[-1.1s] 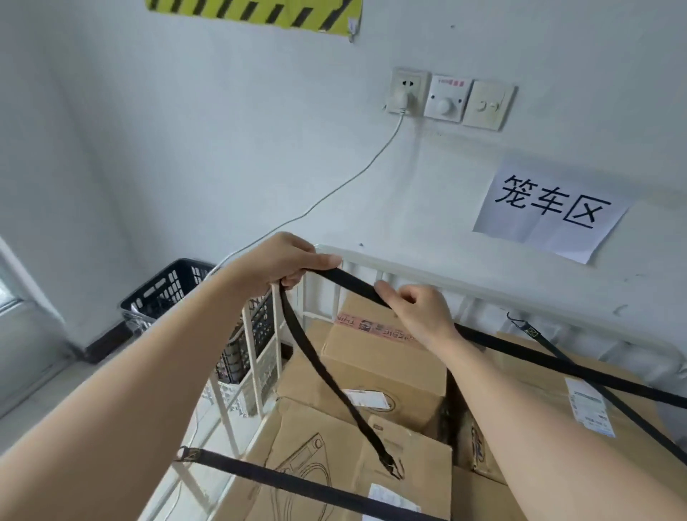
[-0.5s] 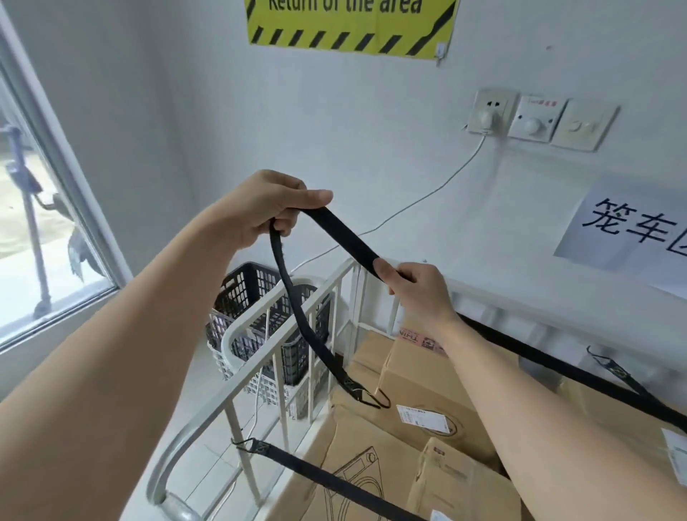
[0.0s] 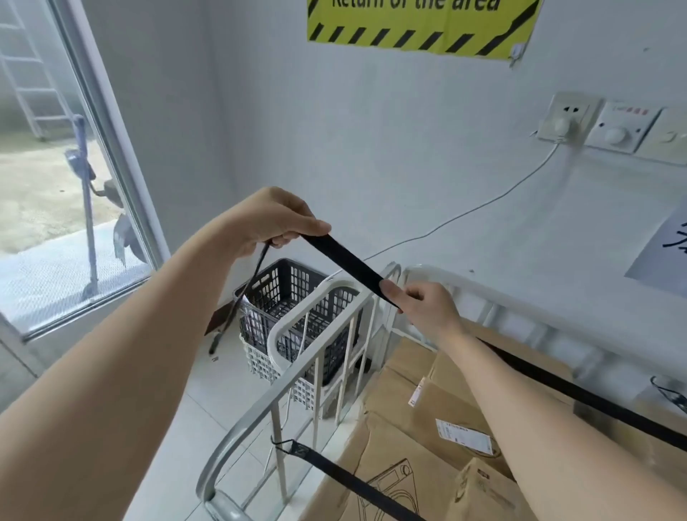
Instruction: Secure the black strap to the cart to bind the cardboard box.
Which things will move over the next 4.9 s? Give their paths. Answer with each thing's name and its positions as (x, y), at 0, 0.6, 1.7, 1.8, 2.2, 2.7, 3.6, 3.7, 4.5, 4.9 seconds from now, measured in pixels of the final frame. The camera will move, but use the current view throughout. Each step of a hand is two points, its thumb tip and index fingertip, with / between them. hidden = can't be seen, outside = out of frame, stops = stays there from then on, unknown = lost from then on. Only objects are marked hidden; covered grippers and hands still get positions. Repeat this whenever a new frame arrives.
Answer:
black elastic strap with metal hook: (354, 265) (270, 370) (271, 421) (270, 414) (269, 427) (278, 427) (283, 435) (283, 433) (326, 397) (397, 411)
left hand: (328, 234)/(310, 235) (243, 364)/(237, 365) (244, 392)/(235, 425) (255, 392)/(239, 423) (233, 428)/(240, 429) (244, 396)/(248, 398) (241, 396)/(256, 399) (245, 396)/(259, 399) (323, 314)/(329, 315) (419, 356)/(413, 368)
right hand: (381, 276)/(410, 311) (284, 371)/(301, 386) (287, 419)/(291, 420) (287, 418)/(289, 418) (284, 418)/(288, 423) (281, 404)/(288, 415) (295, 403)/(297, 403) (300, 399)/(300, 401) (391, 353)/(388, 362) (456, 342)/(456, 353)

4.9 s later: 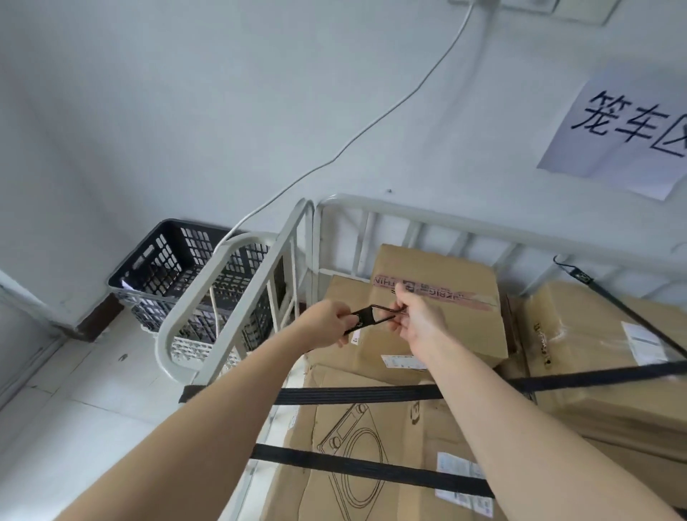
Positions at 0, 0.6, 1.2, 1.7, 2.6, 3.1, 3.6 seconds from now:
black elastic strap with metal hook: (343, 394) (432, 374) (453, 266) (466, 249) (457, 246) (445, 250) (372, 288)
left hand: (354, 316)/(351, 331) (441, 270)/(443, 286) (441, 275)/(445, 284) (455, 254)/(459, 263) (447, 254)/(451, 263) (434, 256)/(433, 262) (416, 282)/(413, 264)
right hand: (393, 288)/(396, 303) (450, 268)/(449, 272) (468, 255)/(467, 261) (471, 245)/(472, 251) (455, 253)/(461, 251) (453, 261)/(453, 255) (463, 289)/(464, 286)

